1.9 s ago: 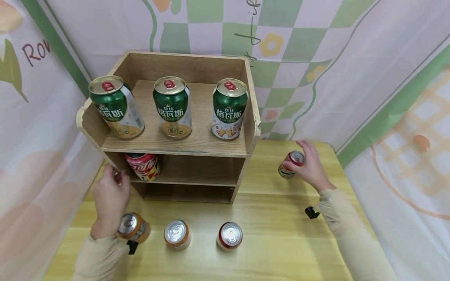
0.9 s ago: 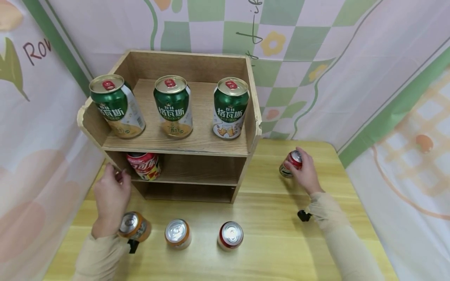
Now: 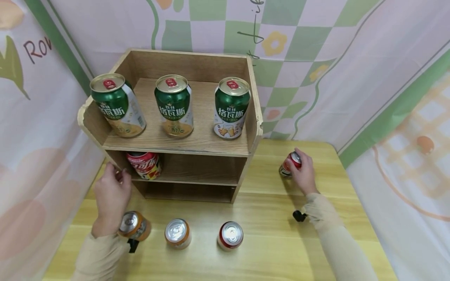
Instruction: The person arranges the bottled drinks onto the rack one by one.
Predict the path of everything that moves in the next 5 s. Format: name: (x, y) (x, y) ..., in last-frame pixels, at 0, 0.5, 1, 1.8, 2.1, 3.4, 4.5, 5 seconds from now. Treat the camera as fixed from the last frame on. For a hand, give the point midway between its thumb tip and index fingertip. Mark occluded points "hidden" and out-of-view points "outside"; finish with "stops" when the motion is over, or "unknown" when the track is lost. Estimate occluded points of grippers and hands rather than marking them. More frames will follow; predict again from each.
red cola can: (290, 165) (287, 168) (288, 168) (287, 174) (287, 179) (250, 199) (208, 186) (197, 182)
right hand: (301, 155) (298, 154) (296, 154) (293, 160) (290, 166) (251, 190) (207, 174) (195, 171)

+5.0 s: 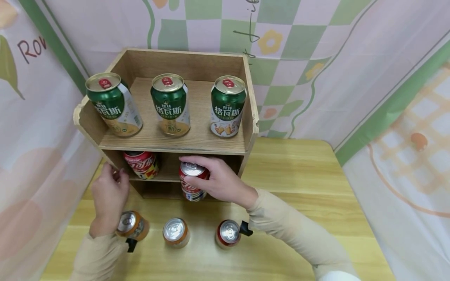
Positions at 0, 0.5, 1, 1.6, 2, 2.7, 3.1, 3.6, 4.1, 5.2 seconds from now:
red cola can: (194, 181) (183, 173) (181, 168) (179, 166) stops
right hand: (192, 170) (184, 164) (182, 152) (180, 147) stops

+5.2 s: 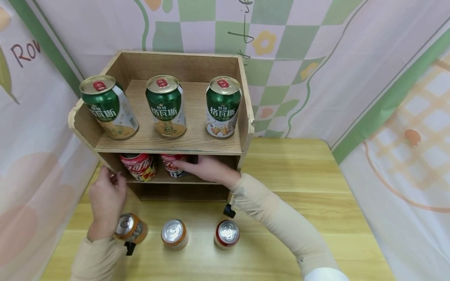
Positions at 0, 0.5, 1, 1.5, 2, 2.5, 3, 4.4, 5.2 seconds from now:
red cola can: (226, 235) (226, 235) (226, 235) (226, 235) (226, 235) (226, 235) (226, 235) (224, 233) (223, 215)
right hand: (189, 146) (199, 162) (204, 182) (219, 204) (234, 218) (236, 231) (233, 235) (229, 229) (226, 208)

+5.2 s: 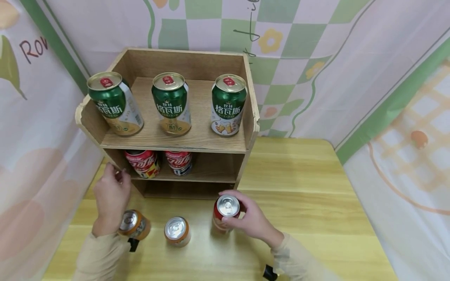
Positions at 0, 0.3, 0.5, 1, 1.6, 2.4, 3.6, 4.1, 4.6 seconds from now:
red cola can: (226, 213) (227, 204) (225, 199) (219, 190) (215, 178) (213, 170) (211, 164) stops
right hand: (229, 207) (230, 197) (228, 191) (222, 181) (218, 169) (216, 158) (212, 152) (214, 160) (220, 161)

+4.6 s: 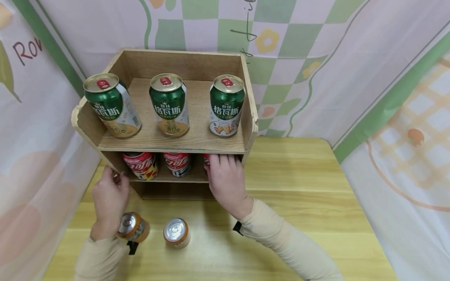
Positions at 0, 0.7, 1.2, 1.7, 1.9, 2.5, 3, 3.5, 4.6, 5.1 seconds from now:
right hand: (218, 161) (220, 161) (221, 160) (219, 160) (221, 163) (222, 180) (207, 208) (193, 223) (178, 230) (179, 231)

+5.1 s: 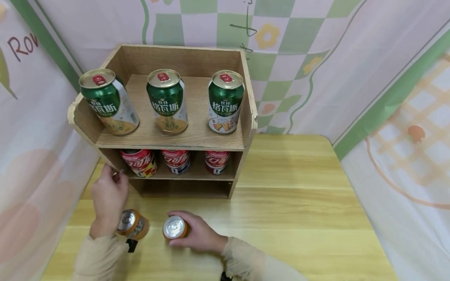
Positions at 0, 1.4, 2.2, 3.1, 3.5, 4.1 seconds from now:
orange soda can: (176, 229) (187, 197) (194, 189) (182, 187) (175, 187) (158, 186)
right hand: (178, 228) (191, 193) (198, 187) (188, 190) (179, 184) (161, 181)

